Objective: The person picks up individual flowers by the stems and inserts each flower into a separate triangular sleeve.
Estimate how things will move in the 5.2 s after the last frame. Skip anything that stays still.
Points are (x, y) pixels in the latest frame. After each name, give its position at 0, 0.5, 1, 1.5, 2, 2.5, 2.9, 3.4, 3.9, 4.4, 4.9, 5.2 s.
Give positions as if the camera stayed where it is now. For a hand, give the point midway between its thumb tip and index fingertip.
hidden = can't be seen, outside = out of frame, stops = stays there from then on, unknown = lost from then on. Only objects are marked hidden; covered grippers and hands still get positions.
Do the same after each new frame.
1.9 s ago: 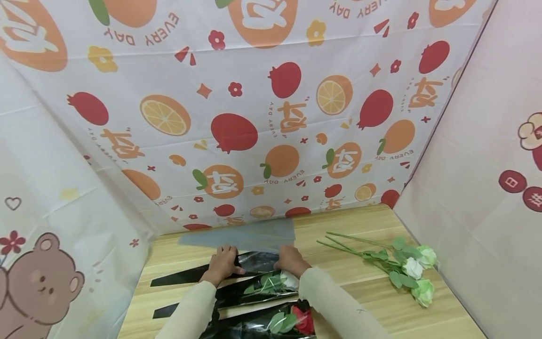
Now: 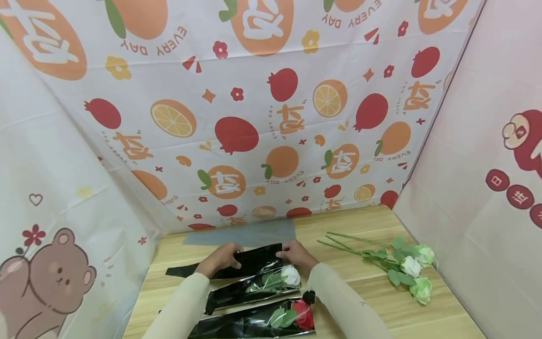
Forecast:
left hand: (228, 263) (244, 252) (253, 246) (254, 241) (254, 237) (254, 236) (255, 235) (254, 233) (255, 234) (255, 236) (263, 241) (266, 240)
right hand: (267, 257) (263, 251) (262, 248) (263, 246) (269, 242) (269, 244) (273, 245) (274, 245) (274, 246) (274, 247) (265, 250) (260, 252)

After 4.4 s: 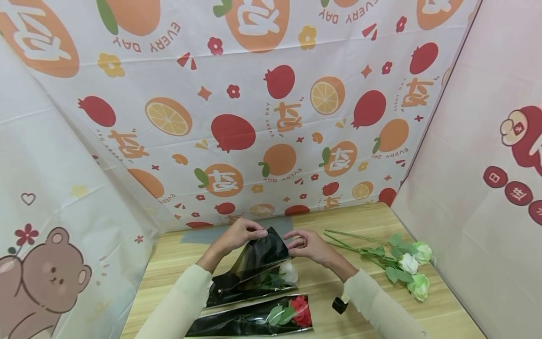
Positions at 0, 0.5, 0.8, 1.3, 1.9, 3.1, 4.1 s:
black triangular sleeve: (251, 261) (251, 259) (253, 258) (254, 256) stops
left hand: (252, 235) (261, 239) (263, 239) (252, 245) (246, 247) (247, 242) (249, 248)
right hand: (271, 245) (262, 249) (257, 250) (264, 246) (267, 246) (281, 235) (265, 247)

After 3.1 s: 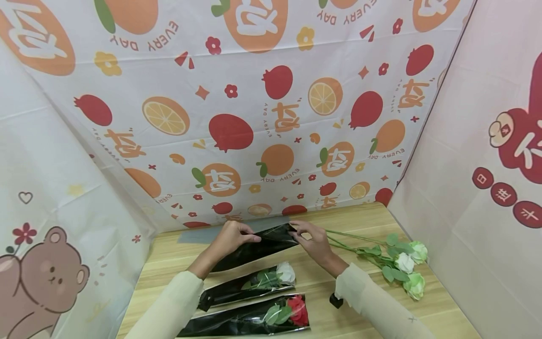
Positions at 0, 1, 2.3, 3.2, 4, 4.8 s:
right hand: (279, 235) (263, 247) (268, 255) (289, 240) (358, 238) unknown

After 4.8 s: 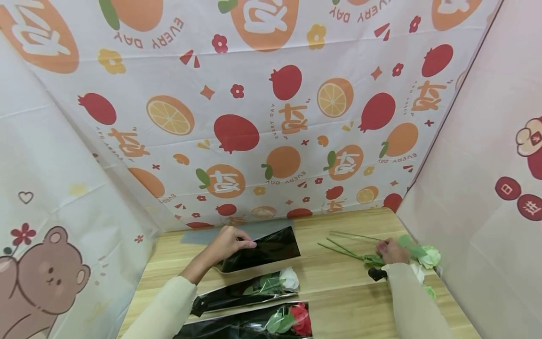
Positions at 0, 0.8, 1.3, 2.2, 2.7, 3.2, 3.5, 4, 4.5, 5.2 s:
pale green rose: hidden (384, 223) (378, 213) (365, 211) (354, 209) (334, 211) (325, 216) (321, 218) (320, 223) (318, 224)

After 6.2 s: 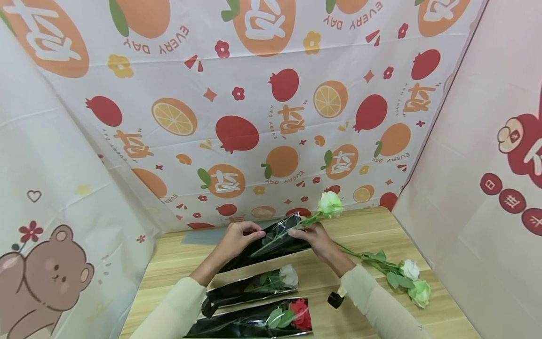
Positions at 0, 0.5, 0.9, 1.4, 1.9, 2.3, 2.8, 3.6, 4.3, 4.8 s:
pale green rose: (308, 221) (303, 226) (300, 226) (301, 223) (292, 215) (292, 215) (294, 215) (294, 216) (287, 221) (283, 226)
right hand: (275, 225) (267, 228) (267, 228) (268, 229) (300, 213) (291, 207) (289, 209) (289, 207) (281, 211) (276, 210)

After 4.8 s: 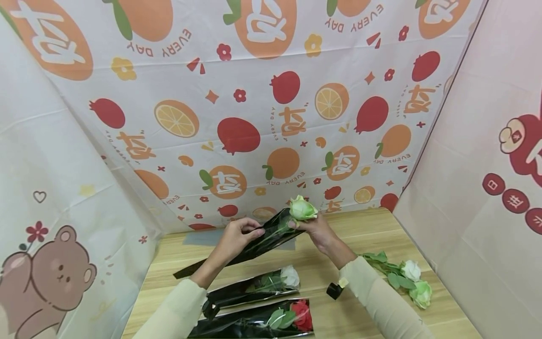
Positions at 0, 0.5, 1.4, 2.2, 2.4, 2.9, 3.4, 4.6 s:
black triangular sleeve: (254, 248) (251, 254) (249, 259) (247, 260) (248, 261) (244, 264) (242, 266) (239, 278)
pale green rose: (284, 227) (276, 236) (273, 240) (273, 245) (271, 247) (267, 253) (267, 253) (257, 269)
left hand: (249, 232) (252, 232) (250, 230) (256, 231) (258, 230) (260, 232) (262, 233) (255, 253)
right hand: (277, 211) (270, 221) (276, 230) (278, 206) (275, 207) (270, 211) (272, 212) (264, 277)

